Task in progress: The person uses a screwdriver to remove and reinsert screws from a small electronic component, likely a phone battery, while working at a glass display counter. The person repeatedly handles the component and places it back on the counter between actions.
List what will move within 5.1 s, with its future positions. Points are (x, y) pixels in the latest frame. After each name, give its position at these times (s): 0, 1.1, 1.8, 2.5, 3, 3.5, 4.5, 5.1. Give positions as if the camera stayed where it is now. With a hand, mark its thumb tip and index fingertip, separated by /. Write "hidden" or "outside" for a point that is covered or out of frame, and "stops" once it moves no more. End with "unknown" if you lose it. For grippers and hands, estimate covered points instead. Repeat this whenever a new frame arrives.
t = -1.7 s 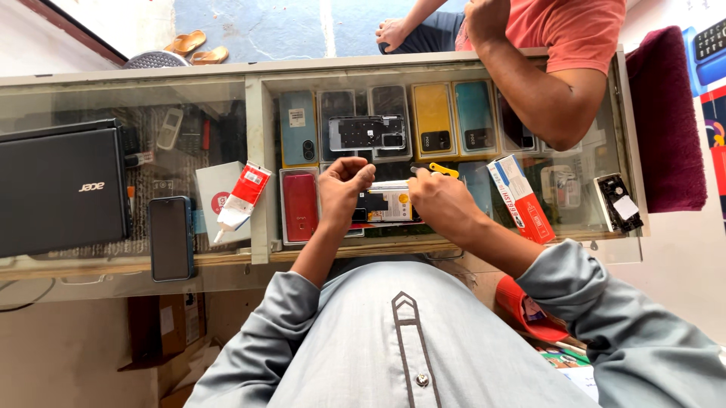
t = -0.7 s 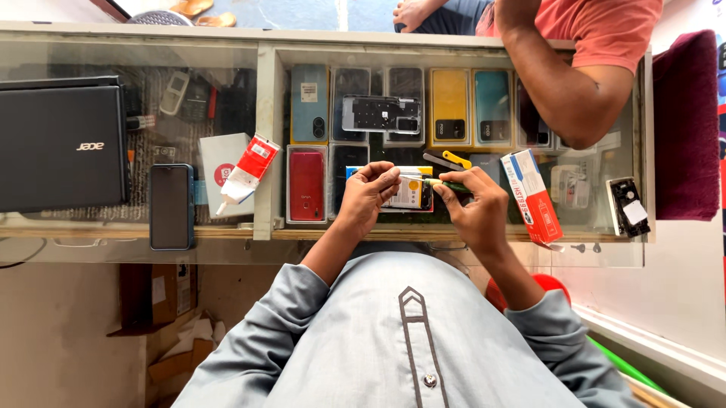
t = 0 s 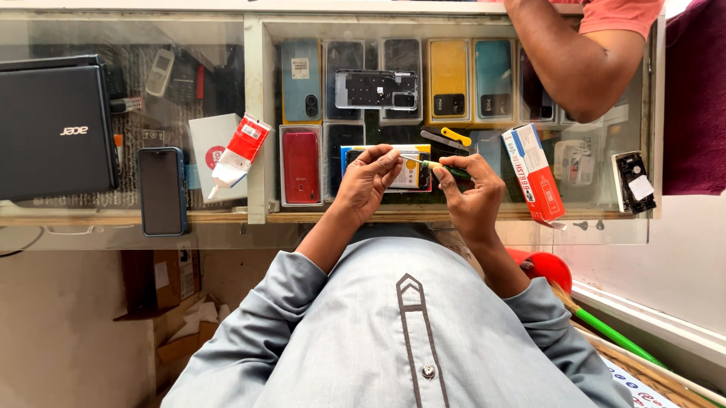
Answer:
green-handled precision screwdriver: (437, 165) (453, 170) (449, 169) (446, 170) (466, 175) (453, 166) (445, 167) (447, 169)
left hand: (389, 153)/(390, 150) (404, 161)/(409, 157) (412, 184)/(417, 155) (415, 186)/(424, 168) (427, 174)/(425, 172) (400, 158)/(400, 152) stops
right hand: (436, 167)/(442, 161) (452, 169)/(457, 164) (442, 170)/(455, 162) (438, 170)/(451, 163) (459, 174)/(472, 169) (450, 164)/(459, 161) (444, 165)/(449, 163) (447, 168)/(453, 165)

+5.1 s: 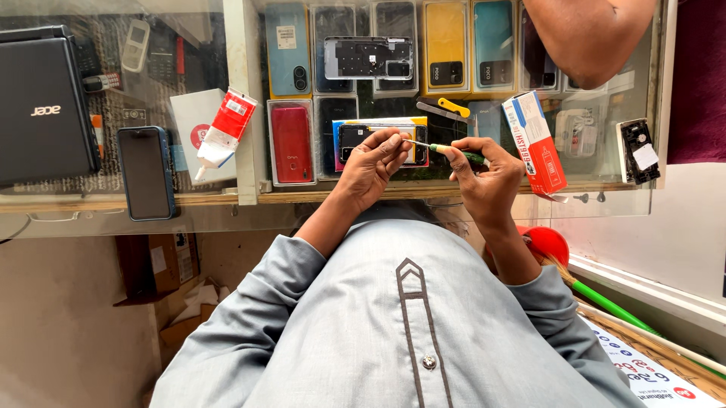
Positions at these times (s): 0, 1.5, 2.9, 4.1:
left hand: (392, 136)/(398, 132) (400, 143)/(401, 136) (416, 182)/(430, 147) (413, 176)/(421, 142)
right hand: (447, 149)/(453, 145) (445, 154)/(457, 150) (442, 152)/(454, 145) (424, 155)/(435, 149)

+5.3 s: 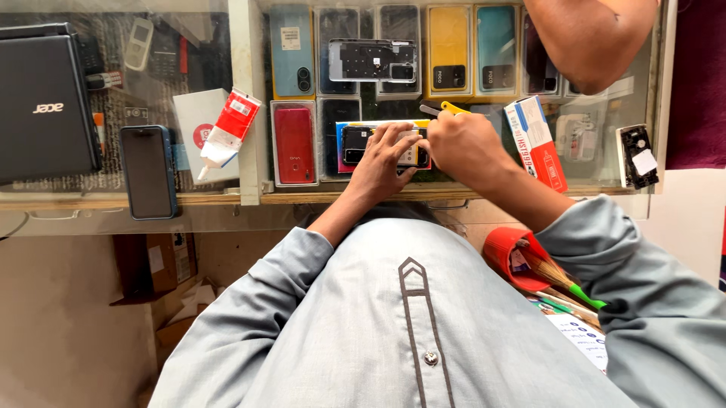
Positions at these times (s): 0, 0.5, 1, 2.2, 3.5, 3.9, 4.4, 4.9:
green-handled precision screwdriver: hidden hidden hidden (458, 148) (463, 150) (428, 83) (404, 65) (422, 105)
left hand: (414, 171)/(421, 137) (414, 170)/(420, 137) (414, 170)/(420, 137) (396, 142)/(394, 126) (364, 56)/(361, 50) (331, 120)/(334, 110) (317, 156)/(320, 148) (359, 111)/(373, 109)
right hand: (426, 146)/(440, 137) (426, 148)/(440, 138) (425, 149)/(437, 135) (455, 149)/(463, 141) (463, 147)/(467, 140) (430, 85)/(432, 77) (408, 68)/(410, 59) (431, 107)/(428, 101)

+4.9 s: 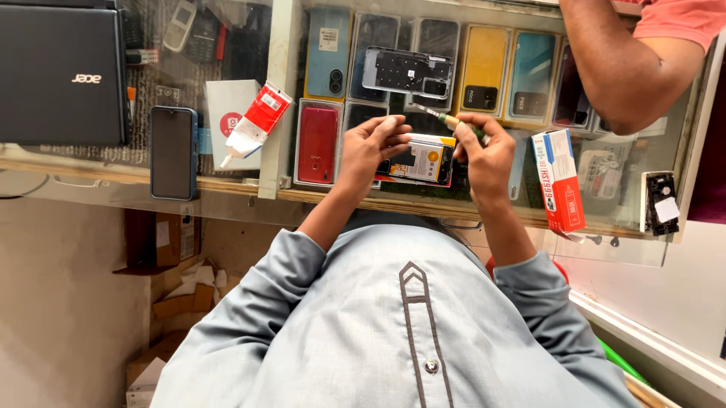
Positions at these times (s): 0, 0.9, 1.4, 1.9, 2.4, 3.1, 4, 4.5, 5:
green-handled precision screwdriver: (451, 121) (463, 152) (479, 158) (503, 160) (486, 153) (472, 148) hidden hidden hidden
left hand: (388, 119)/(401, 119) (414, 136)/(422, 139) (431, 142)/(439, 146) (446, 159)/(454, 168) (447, 186)/(462, 147) (447, 190)/(459, 150) (406, 79)/(404, 78) (412, 78)/(410, 82) (413, 77)/(408, 75)
right hand: (460, 125)/(458, 119) (470, 155)/(471, 148) (487, 158)/(490, 152) (499, 157)/(527, 139) (477, 151)/(497, 130) (462, 148)/(475, 125) (457, 152)/(474, 141) (463, 149)/(468, 146) (457, 152)/(462, 149)

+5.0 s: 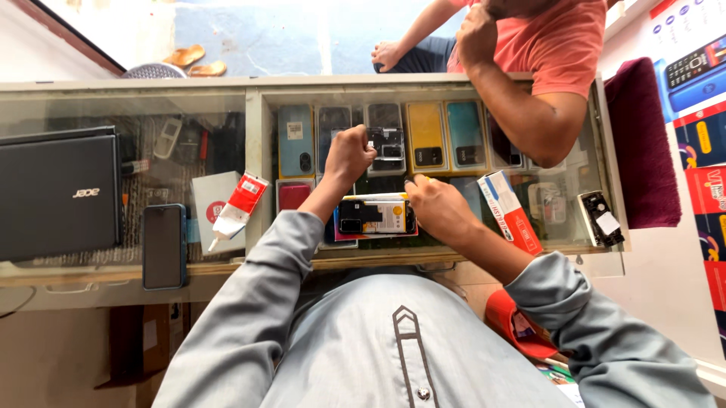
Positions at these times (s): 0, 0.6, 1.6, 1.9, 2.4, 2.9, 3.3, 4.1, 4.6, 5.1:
green-handled precision screwdriver: hidden hidden hidden (424, 196) (427, 201) (444, 200) (450, 201) (431, 196) stops
left hand: (367, 146)/(363, 145) (380, 178)/(379, 175) (388, 199)/(386, 194) (385, 193)/(387, 189) (387, 194)/(388, 190) (400, 206)/(402, 203) (411, 209)/(410, 197) (412, 240)/(419, 202) stops
right hand: (414, 199)/(418, 196) (407, 206)/(413, 194) (410, 197)/(418, 191) (419, 198)/(425, 188) (426, 205)/(429, 196) (443, 196)/(455, 182) (446, 200)/(461, 180) (425, 198)/(430, 175) (423, 198)/(429, 175) (422, 197)/(423, 184)

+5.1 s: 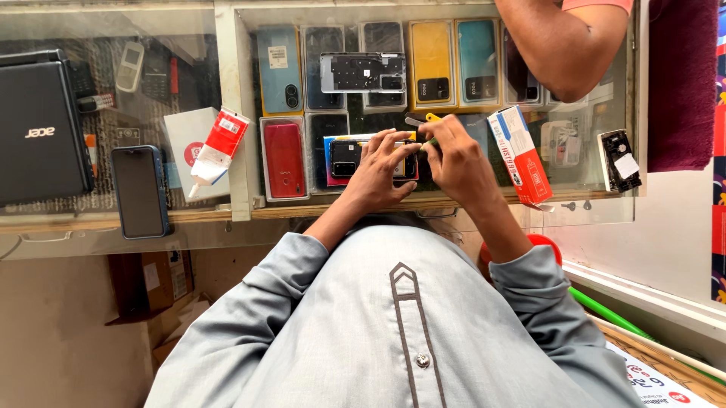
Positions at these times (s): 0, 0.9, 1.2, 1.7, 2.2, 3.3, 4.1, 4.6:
green-handled precision screwdriver: (429, 141) hidden hidden hidden hidden (421, 151) (425, 157) (424, 158)
left hand: (413, 185)/(418, 145) (373, 77)/(365, 77) (365, 76)/(366, 78) (371, 88)/(365, 88) (362, 87)/(367, 90) (380, 138)/(381, 134) stops
right hand: (424, 144)/(426, 128) (412, 148)/(421, 145) (415, 150)/(420, 143) (415, 149)/(421, 142) (412, 153)/(421, 150) (418, 155)/(426, 146) (420, 159)/(428, 152) (419, 162)/(427, 151)

